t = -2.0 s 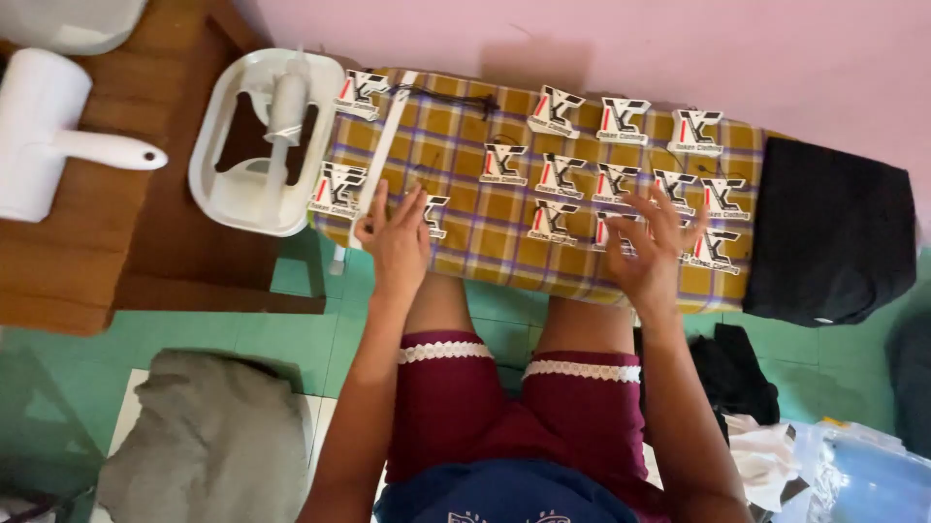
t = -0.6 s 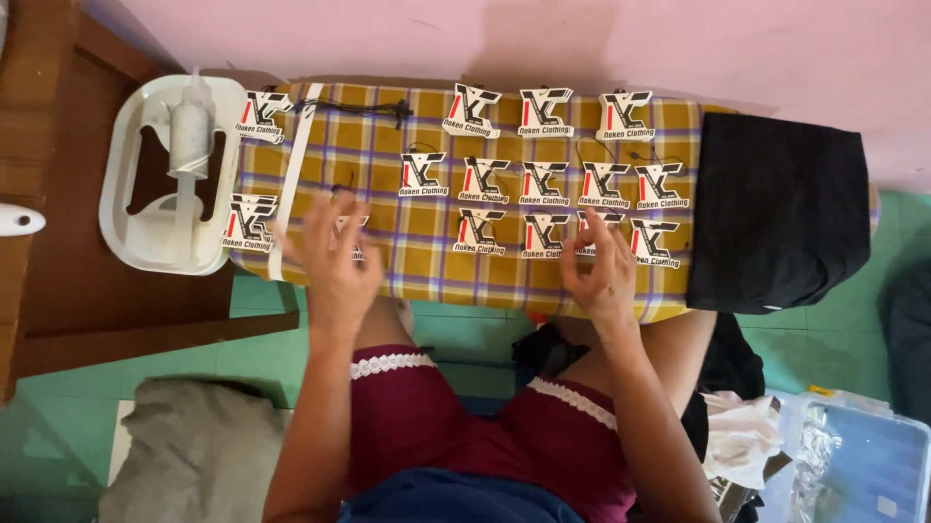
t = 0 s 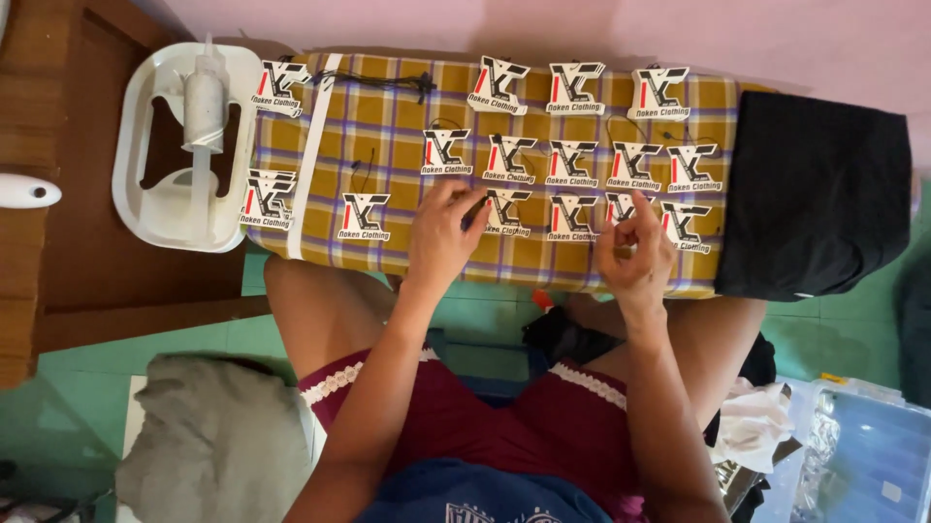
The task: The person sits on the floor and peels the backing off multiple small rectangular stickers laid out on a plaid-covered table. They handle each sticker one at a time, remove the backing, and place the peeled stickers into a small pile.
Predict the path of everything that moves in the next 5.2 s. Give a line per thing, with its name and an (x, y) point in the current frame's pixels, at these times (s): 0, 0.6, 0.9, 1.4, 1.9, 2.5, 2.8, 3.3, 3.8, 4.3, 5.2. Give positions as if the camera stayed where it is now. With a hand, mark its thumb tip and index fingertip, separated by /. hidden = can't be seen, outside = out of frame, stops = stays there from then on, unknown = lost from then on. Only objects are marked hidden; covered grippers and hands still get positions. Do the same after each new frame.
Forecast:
white Noken Clothing logo tag: (506, 212) (496, 212) (498, 211) (503, 217) (501, 213) (486, 216) (488, 214) (484, 213) (482, 215) (490, 211) (484, 228)
left hand: (491, 206)/(485, 194) (488, 208)/(482, 200) (486, 213)/(479, 198) (487, 214)/(487, 191) (479, 207)/(485, 196) (472, 204)/(473, 194) (473, 206)/(483, 195) (468, 206)/(474, 192) (469, 207)/(475, 192) (481, 230)/(479, 210) (480, 237)/(479, 227)
right hand: (616, 224)/(641, 191) (498, 203)/(504, 201) (515, 194)/(521, 200) (520, 223)/(503, 222) (485, 237)/(493, 234) (502, 214)/(500, 212) (509, 216)/(507, 212) (510, 215)/(508, 215) (504, 220)/(505, 219) (496, 220)/(499, 219) (493, 232)/(495, 231)

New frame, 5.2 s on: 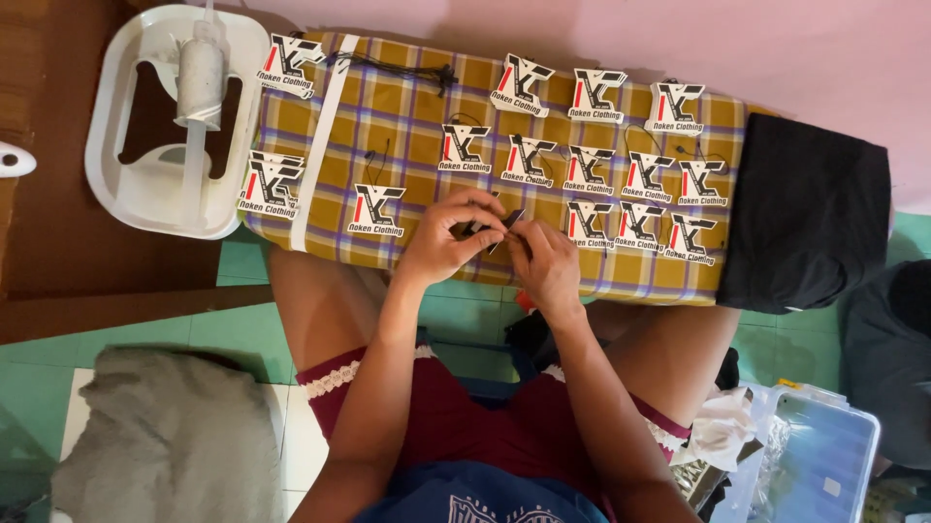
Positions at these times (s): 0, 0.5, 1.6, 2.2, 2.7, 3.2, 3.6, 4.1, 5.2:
white Noken Clothing logo tag: (505, 230) (493, 228) (465, 213) (436, 206) (459, 216) (436, 219) (360, 231) (372, 209) (386, 209)
left hand: (507, 238)/(505, 228) (505, 232)/(517, 225) (479, 211)/(489, 212) (443, 206)/(463, 202) (480, 221)/(482, 218) (438, 222)/(445, 215) (358, 220)/(349, 213) (359, 204)/(346, 220) (404, 230)/(392, 232)
right hand: (510, 234)/(512, 233) (511, 227)/(520, 226) (512, 219)/(510, 217) (508, 223)/(508, 219) (497, 241)/(513, 213) (446, 236)/(448, 230) (395, 207)/(395, 203) (380, 172)/(380, 169) (605, 225)/(608, 219)

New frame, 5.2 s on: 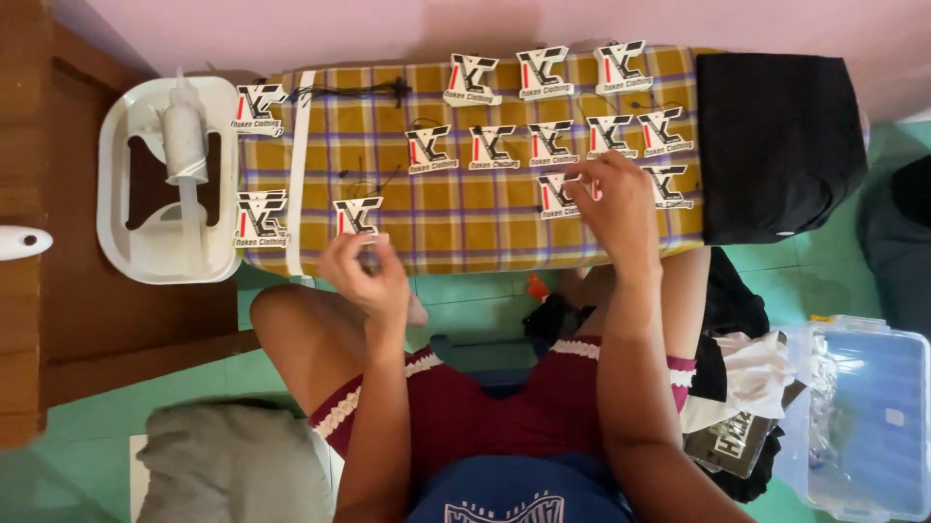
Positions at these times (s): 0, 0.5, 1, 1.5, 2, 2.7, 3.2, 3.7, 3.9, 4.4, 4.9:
white Noken Clothing logo tag: (560, 196) (554, 191) (545, 194) (520, 190) (523, 199) (524, 200) (516, 222) (517, 221) (511, 235) (514, 250) (515, 238)
left hand: (379, 232)/(369, 236) (568, 199)/(542, 155) (561, 204)/(541, 169) (526, 199)/(524, 156) (542, 200)/(549, 172) (550, 206)/(554, 176) (536, 208)/(540, 201) (540, 202)/(540, 200) (512, 186)/(515, 186) (511, 175)/(512, 162) (506, 240)/(507, 244)
right hand: (567, 186)/(567, 180) (575, 223)/(586, 222) (619, 196)/(627, 204) (552, 184)/(543, 177) (547, 182)/(545, 178) (550, 184)/(555, 181) (538, 202)/(545, 202) (539, 207)/(540, 193) (534, 229)/(538, 218) (530, 245)/(534, 234) (523, 252)/(529, 238)

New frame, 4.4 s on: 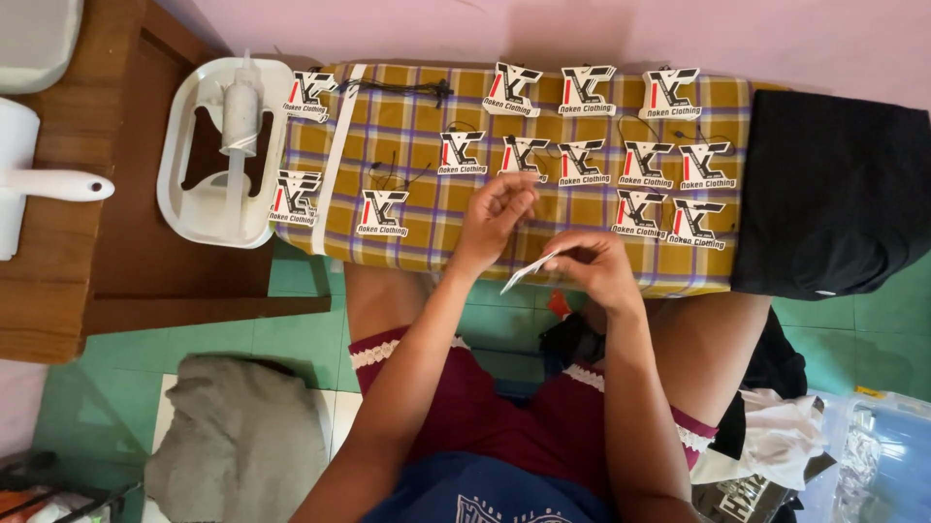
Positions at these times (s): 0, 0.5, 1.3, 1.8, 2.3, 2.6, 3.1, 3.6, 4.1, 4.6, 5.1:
white Noken Clothing logo tag: (528, 269) (525, 256) (387, 244) (363, 229) (368, 234) (356, 232) (374, 228) (374, 221) (382, 216) stops
left hand: (531, 195)/(535, 182) (513, 259)/(514, 262) (377, 264)/(361, 228) (355, 239)/(337, 224) (366, 241)/(346, 230) (354, 241)/(331, 228) (365, 237)/(347, 234) (355, 225)/(349, 232) (368, 219)/(360, 230) (372, 216)/(368, 224) (546, 248)/(538, 243)
right hand: (539, 267)/(545, 257) (531, 273)/(540, 259) (422, 222)/(425, 215) (385, 200)/(394, 194) (387, 190)/(402, 187) (388, 190)/(401, 188) (402, 168)/(414, 169) (403, 165)/(414, 166) (410, 163)/(416, 165) (502, 209)/(509, 201) (651, 229)/(665, 224)

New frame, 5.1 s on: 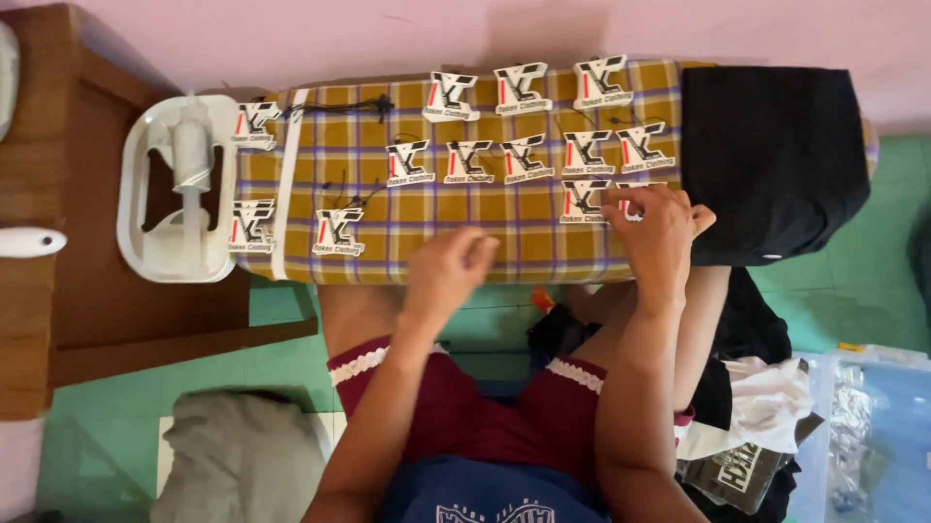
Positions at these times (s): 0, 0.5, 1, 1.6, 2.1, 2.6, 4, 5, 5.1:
white Noken Clothing logo tag: (585, 202) (585, 202) (579, 203) (516, 218) (502, 219) (511, 216) stops
left hand: (498, 244)/(490, 240) (587, 248)/(590, 227) (586, 245)/(583, 229) (525, 234)/(508, 239) (501, 236)/(492, 187) (508, 233)/(500, 205) stops
right hand: (599, 213)/(611, 206) (600, 232)/(613, 231) (596, 226)/(606, 226) (572, 210)/(575, 201) (523, 201)/(522, 194) (534, 200)/(522, 192) (527, 205)/(508, 200) stops

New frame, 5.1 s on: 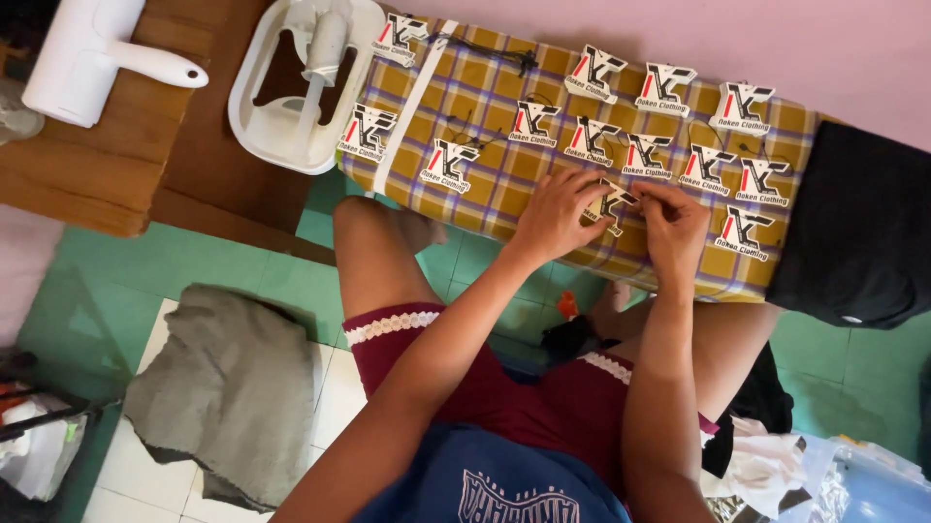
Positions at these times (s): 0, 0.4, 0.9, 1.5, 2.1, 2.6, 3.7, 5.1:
white Noken Clothing logo tag: (610, 205) (609, 206) (608, 207) (608, 205) (608, 205) (607, 206) (590, 190) (591, 184)
left hand: (613, 221)/(613, 191) (611, 221)/(611, 193) (609, 221)/(610, 194) (611, 221)/(610, 194) (609, 221)/(610, 196) (609, 221)/(609, 200) (586, 208)/(592, 147) (601, 195)/(607, 175)
right hand: (646, 200)/(633, 187) (645, 202)/(633, 188) (644, 203)/(631, 188) (644, 203)/(631, 187) (644, 202)/(631, 187) (639, 200)/(635, 182) (621, 206)/(633, 211) (615, 187)/(617, 183)

